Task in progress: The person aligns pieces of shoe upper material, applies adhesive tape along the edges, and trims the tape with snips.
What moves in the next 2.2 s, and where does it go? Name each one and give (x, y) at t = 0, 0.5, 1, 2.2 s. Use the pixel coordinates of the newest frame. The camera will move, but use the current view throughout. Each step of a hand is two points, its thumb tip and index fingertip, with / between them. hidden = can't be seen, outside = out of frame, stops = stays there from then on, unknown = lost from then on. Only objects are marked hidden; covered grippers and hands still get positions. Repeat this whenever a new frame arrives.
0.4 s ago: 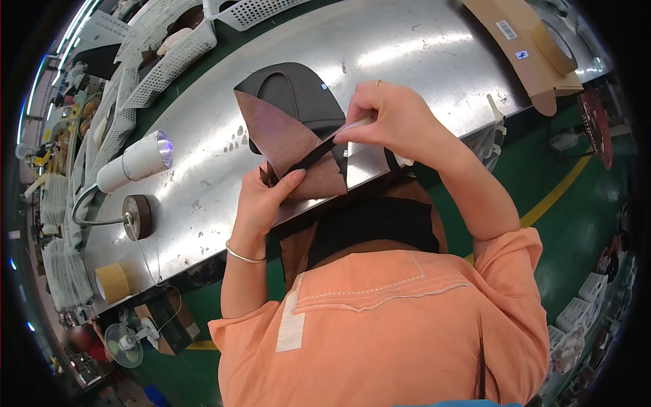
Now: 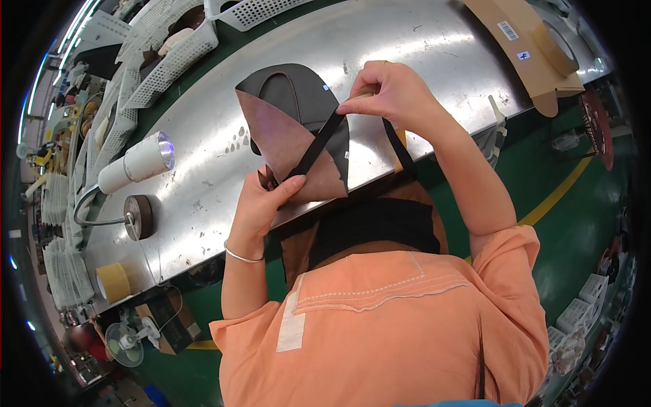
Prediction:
brown leather shoe upper piece: (290, 150) (291, 151) (293, 152) (300, 160)
black adhesive tape strip: (319, 143) (321, 148) (319, 152) (295, 157)
small metal thread snips: (267, 179) (267, 180) (268, 178) (288, 140)
left hand: (303, 180)/(301, 166) (302, 184)/(304, 170) (304, 182)/(303, 167) (278, 147)/(283, 128)
right hand: (342, 109)/(362, 101) (340, 117)/(359, 111) (338, 153)/(319, 135) (314, 137)/(317, 128)

